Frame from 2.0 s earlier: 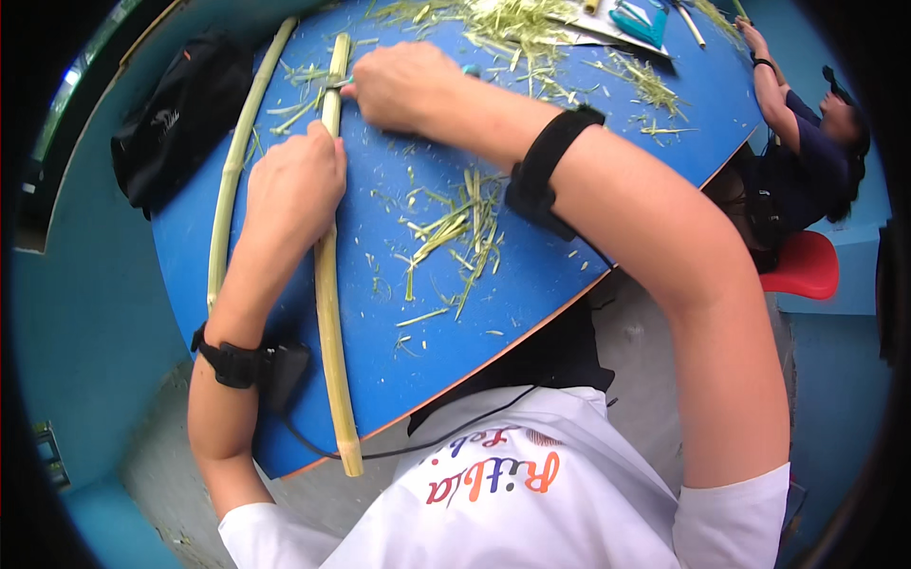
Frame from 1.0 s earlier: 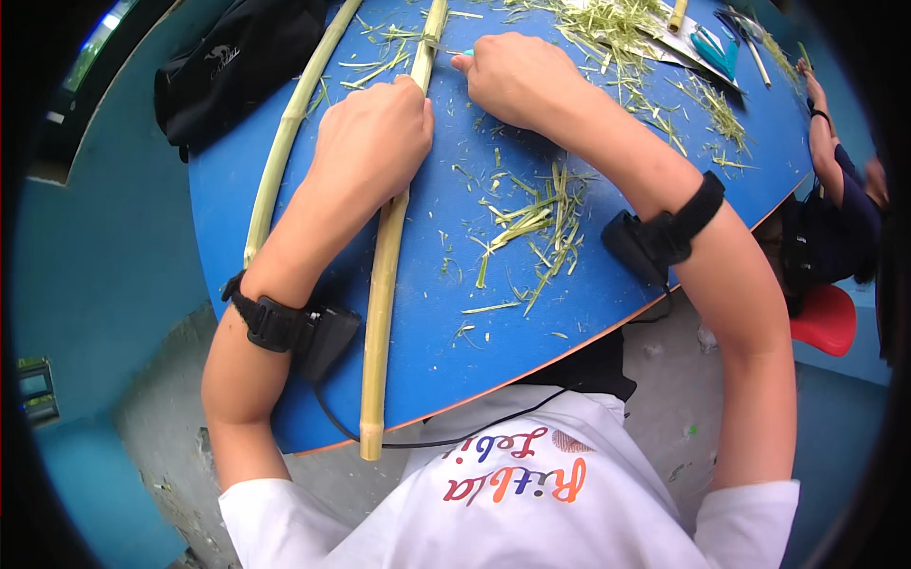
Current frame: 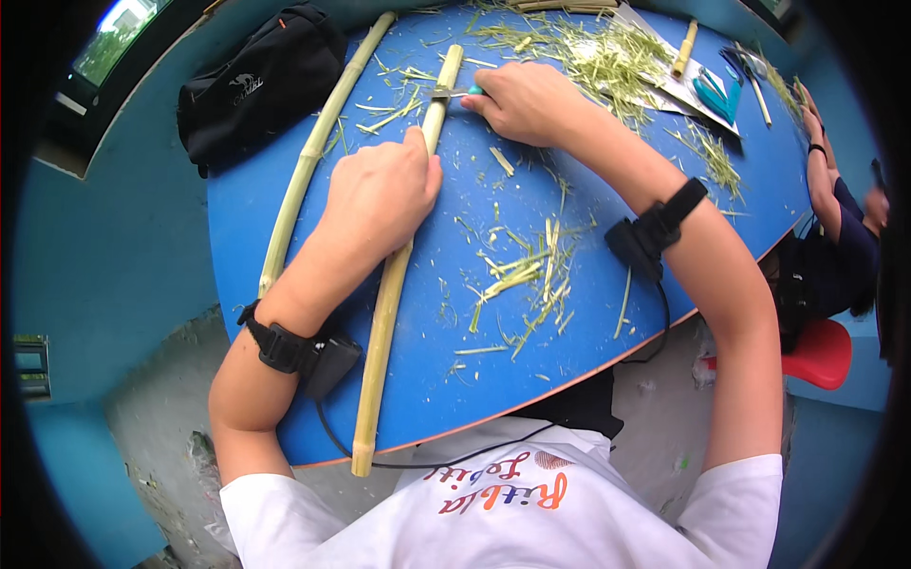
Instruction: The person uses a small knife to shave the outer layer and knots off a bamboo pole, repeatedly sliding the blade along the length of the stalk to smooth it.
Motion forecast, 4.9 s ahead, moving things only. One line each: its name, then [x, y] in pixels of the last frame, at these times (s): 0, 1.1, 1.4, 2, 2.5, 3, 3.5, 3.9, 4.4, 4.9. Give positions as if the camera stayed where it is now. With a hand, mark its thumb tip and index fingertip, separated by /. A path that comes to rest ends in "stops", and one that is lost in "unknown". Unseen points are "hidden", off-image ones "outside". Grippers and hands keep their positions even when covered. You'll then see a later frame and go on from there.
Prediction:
straight bamboo pole: [400, 253] [411, 239] [418, 241] [422, 264] [390, 234] [406, 254] [393, 255] [404, 260] [408, 263] [401, 266]
utility knife with teal and black handle: [478, 91] [489, 100] [488, 107] [474, 113] [424, 77] [459, 92] [535, 42] [505, 105] [502, 113] [492, 49]
left hand: [437, 161]/[410, 161] [462, 161]/[454, 168] [451, 139]/[446, 160] [470, 149]/[449, 170] [430, 131]/[409, 142] [459, 148]/[442, 161] [457, 152]/[435, 164] [466, 146]/[443, 173] [475, 153]/[449, 183] [484, 207]/[447, 200]
right hand: [467, 105]/[499, 102] [492, 110]/[499, 104] [493, 118]/[495, 110] [486, 123]/[488, 118] [450, 89]/[449, 86] [482, 100]/[484, 96] [553, 58]/[557, 57] [495, 115]/[521, 122] [508, 129]/[508, 124] [510, 71]/[512, 69]

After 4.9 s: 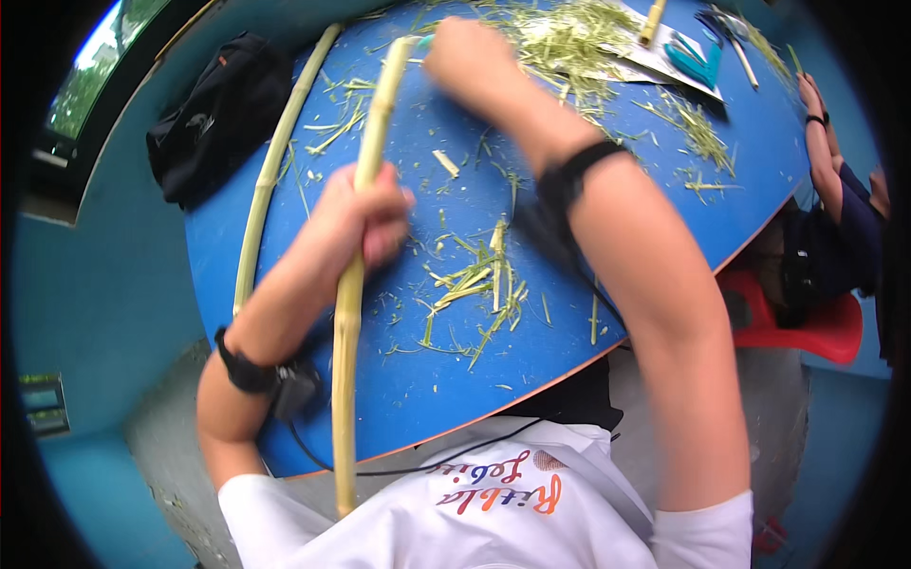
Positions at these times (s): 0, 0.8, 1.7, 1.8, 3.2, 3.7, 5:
straight bamboo pole: [352, 277] [359, 275] [371, 291] [374, 287] [366, 275] [369, 278] [381, 280]
utility knife with teal and black handle: [430, 44] [440, 113] [442, 78] [465, 54] [432, 121] [453, 120] [472, 63]
left hand: [426, 208]/[388, 207] [411, 160]/[382, 186] [424, 175]/[403, 193] [428, 185]/[403, 208] [432, 200]/[392, 204] [411, 165]/[400, 199] [407, 172]/[426, 212]
right hand: [451, 63]/[456, 61] [449, 120]/[453, 115] [464, 91]/[472, 90] [473, 87]/[479, 85] [449, 134]/[453, 127] [466, 124]/[474, 120] [481, 75]/[489, 71]

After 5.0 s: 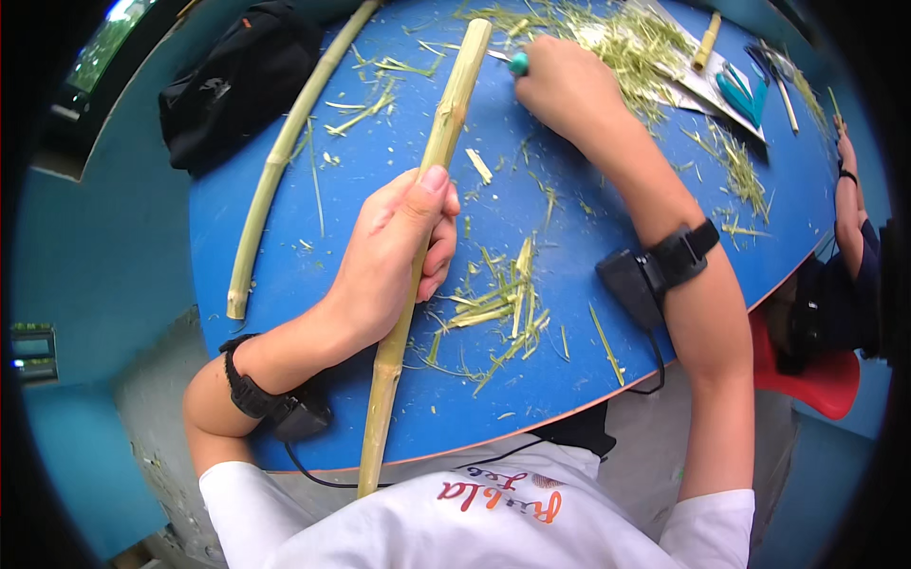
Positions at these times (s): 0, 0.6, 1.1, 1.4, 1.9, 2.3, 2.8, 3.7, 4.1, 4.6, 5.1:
straight bamboo pole: [408, 287] [419, 286] [392, 279] [410, 287] [402, 285] [415, 275] [418, 263] [431, 239] [450, 244] [442, 244] [436, 246]
utility knife with teal and black handle: [520, 64] [495, 111] [468, 120] [507, 46] [471, 128] [496, 65] [508, 81] [526, 112] [541, 114] [544, 74] [512, 98]
left hand: [451, 175]/[463, 218] [450, 150]/[450, 191] [406, 138]/[430, 178] [427, 156]/[442, 202] [400, 140]/[431, 176] [446, 148]/[456, 190] [465, 171]/[444, 145] [477, 146]/[447, 138] [492, 135]/[450, 146] [483, 138]/[445, 150] [476, 139]/[438, 156]
right hand: [527, 78]/[535, 75] [507, 126]/[512, 119] [485, 130]/[488, 121] [510, 71]/[511, 64] [492, 133]/[494, 127] [517, 70]/[525, 67] [508, 96]/[522, 65] [522, 124]/[539, 101] [532, 117]/[552, 108] [532, 77]/[553, 70] [508, 105]/[525, 94]

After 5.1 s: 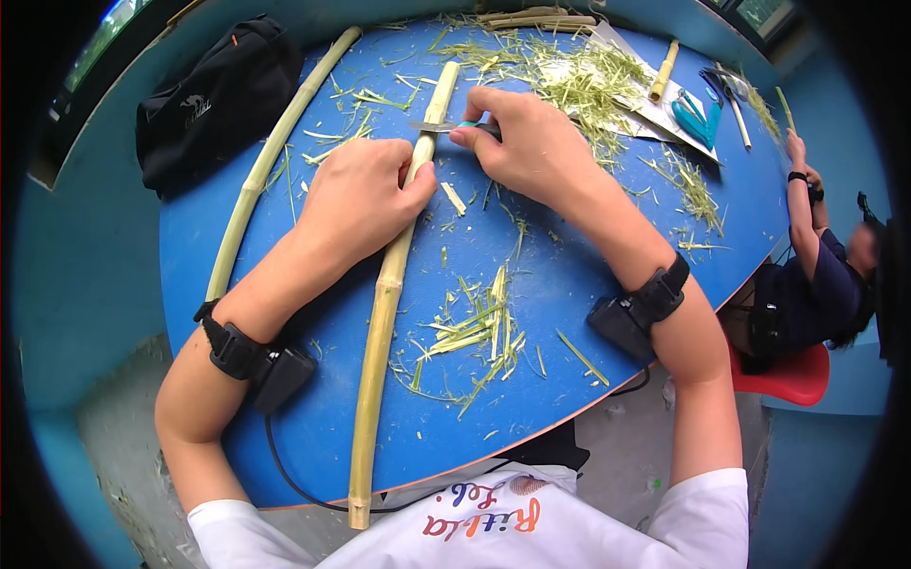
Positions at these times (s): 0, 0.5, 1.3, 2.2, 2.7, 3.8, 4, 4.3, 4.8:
straight bamboo pole: [393, 270] [378, 260] [405, 282] [368, 278] [355, 282] [379, 219] [377, 229] [378, 225] [367, 228]
utility knife with teal and black handle: [468, 128] [451, 109] [502, 99] [494, 71] [483, 106] [442, 180] [440, 190] [438, 168] [442, 172]
left hand: [432, 168]/[396, 184] [423, 169]/[387, 183] [441, 182]/[407, 192] [412, 189]/[381, 203] [361, 229]/[312, 260] [389, 231]/[341, 257] [390, 230]/[344, 260] [390, 225]/[341, 258] [381, 217]/[334, 253]
right hand: [464, 135]/[481, 125] [456, 112]/[477, 99] [484, 108]/[507, 106] [482, 79]/[508, 74] [475, 112]/[498, 102] [441, 193]/[458, 169] [438, 202]/[455, 181] [436, 178]/[454, 158] [440, 184]/[454, 161]

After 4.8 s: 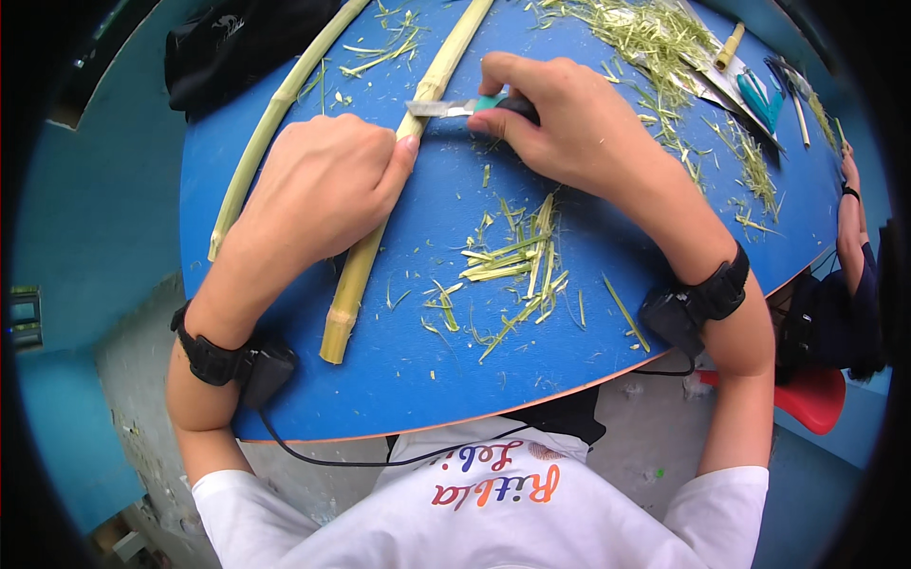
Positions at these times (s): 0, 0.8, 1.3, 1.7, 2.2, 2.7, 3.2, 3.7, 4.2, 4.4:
straight bamboo pole: [401, 154] [423, 164] [438, 165] [426, 168] [454, 162] [463, 161] [445, 157] [453, 155] [445, 159] [439, 161]
utility knife with teal and black handle: [487, 104] [512, 65] [477, 85] [541, 32] [527, 98] [552, 88] [542, 62] [563, 37] [567, 36] [617, 31]
left hand: [417, 143]/[363, 178] [436, 153]/[387, 182] [450, 166]/[399, 189] [424, 194]/[372, 221] [459, 193]/[413, 208] [467, 194]/[420, 210] [443, 195]/[403, 209] [452, 188]/[399, 204] [443, 196]/[393, 212] [432, 194]/[384, 215]
right hand: [484, 115]/[501, 95] [497, 88]/[511, 70] [484, 99]/[489, 88] [542, 47]/[550, 34] [528, 111]/[542, 89] [549, 97]/[571, 87] [542, 74]/[563, 64] [549, 49]/[573, 44] [563, 41]/[590, 38] [601, 33]/[629, 39]

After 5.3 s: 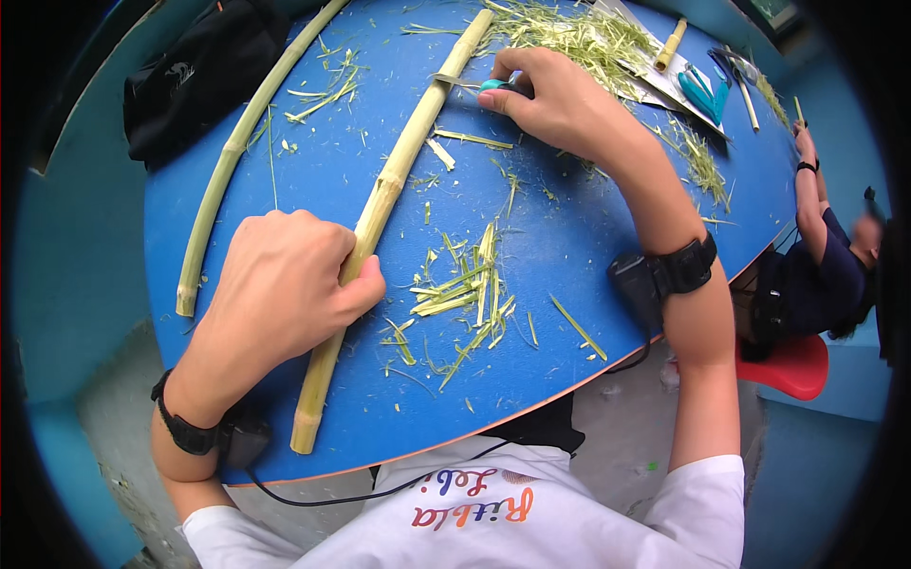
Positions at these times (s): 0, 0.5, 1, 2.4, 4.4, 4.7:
straight bamboo pole: [373, 220] [388, 219] [391, 226] [326, 187] [405, 190] [417, 180]
utility knife with teal and black handle: [492, 88] [500, 80] [513, 83] [522, 68] [464, 164] [497, 71]
left hand: [369, 264]/[321, 279] [379, 266]/[330, 282] [391, 270]/[340, 291] [320, 208]/[272, 230] [431, 261]/[374, 254] [442, 265]/[390, 263]
right hand: [493, 94]/[516, 79] [495, 88]/[518, 75] [506, 94]/[530, 80] [516, 77]/[532, 67] [468, 180]/[480, 148] [487, 92]/[514, 85]

